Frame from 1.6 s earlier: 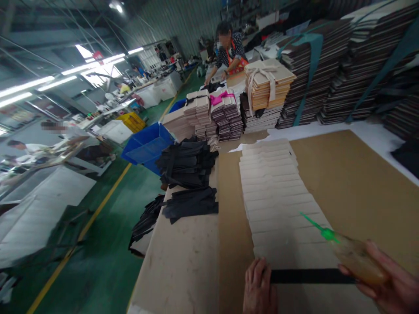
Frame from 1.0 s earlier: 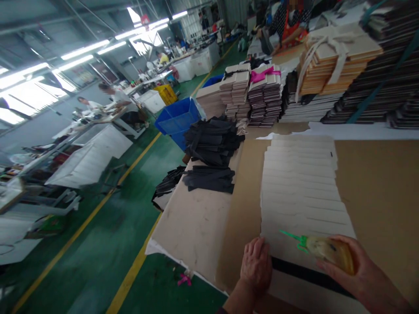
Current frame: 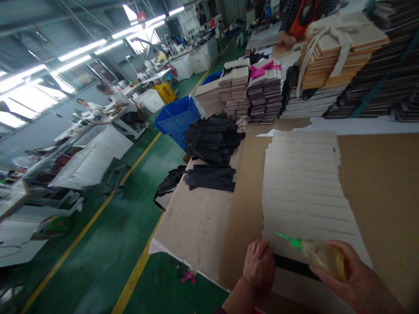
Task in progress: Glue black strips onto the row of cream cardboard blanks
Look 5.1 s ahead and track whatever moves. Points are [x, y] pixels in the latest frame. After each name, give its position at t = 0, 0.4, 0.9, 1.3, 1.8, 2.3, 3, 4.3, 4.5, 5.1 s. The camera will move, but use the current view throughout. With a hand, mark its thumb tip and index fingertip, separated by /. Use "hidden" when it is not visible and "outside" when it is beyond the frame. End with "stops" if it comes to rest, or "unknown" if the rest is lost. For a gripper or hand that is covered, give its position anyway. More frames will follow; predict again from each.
glue bottle with green nozzle: [321, 256] [311, 260] [294, 254] [293, 254] [289, 255] [288, 258] [291, 261] [300, 265] [300, 266] [319, 272]
left hand: [269, 258]/[274, 252] [275, 268]/[277, 256] [278, 269]/[278, 250] [279, 269]/[278, 251] [280, 270]/[279, 253] [281, 270]/[279, 254] [280, 272]/[279, 254] [275, 271]/[277, 251] [274, 271]/[276, 251] [269, 266]/[274, 251]

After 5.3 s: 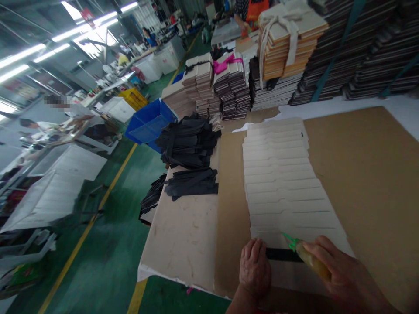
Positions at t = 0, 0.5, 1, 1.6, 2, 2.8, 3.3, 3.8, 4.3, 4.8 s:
glue bottle with green nozzle: [311, 259] [326, 259] [324, 260] [340, 259] [346, 262] [363, 265] [378, 268] [381, 268] [386, 243] [370, 241]
right hand: [313, 257]/[299, 247] [324, 260]/[311, 247] [327, 261]/[313, 249] [345, 261]/[330, 249] [353, 263]/[338, 252] [375, 269]/[357, 253] [373, 268]/[366, 254] [363, 266]/[366, 256] [372, 238]/[382, 238] [355, 239]/[359, 233]

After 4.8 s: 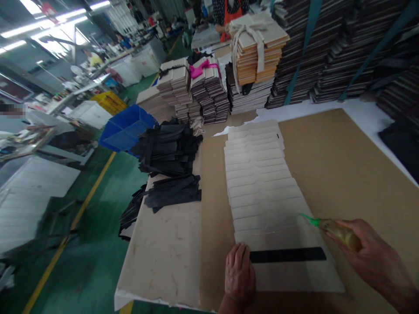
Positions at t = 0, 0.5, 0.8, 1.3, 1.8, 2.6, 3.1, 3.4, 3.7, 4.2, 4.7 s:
glue bottle with green nozzle: [338, 234] [315, 235] [310, 235] [315, 234] [334, 235] [307, 233] [282, 233] [273, 234] [271, 233] [270, 235] [289, 237]
left hand: [243, 263]/[249, 248] [244, 264]/[249, 249] [246, 264]/[250, 249] [246, 265]/[250, 249] [246, 265]/[250, 248] [251, 267]/[252, 248] [255, 267]/[253, 248] [257, 266]/[254, 248] [258, 267]/[254, 248] [259, 267]/[255, 248] [256, 265]/[255, 250]
right hand: [326, 234]/[330, 227] [311, 234]/[312, 226] [305, 235]/[306, 226] [307, 236]/[309, 227] [322, 235]/[325, 228] [294, 235]/[296, 225] [279, 235]/[278, 227] [268, 235]/[266, 228] [263, 236]/[262, 228] [263, 236]/[263, 229] [278, 238]/[281, 229]

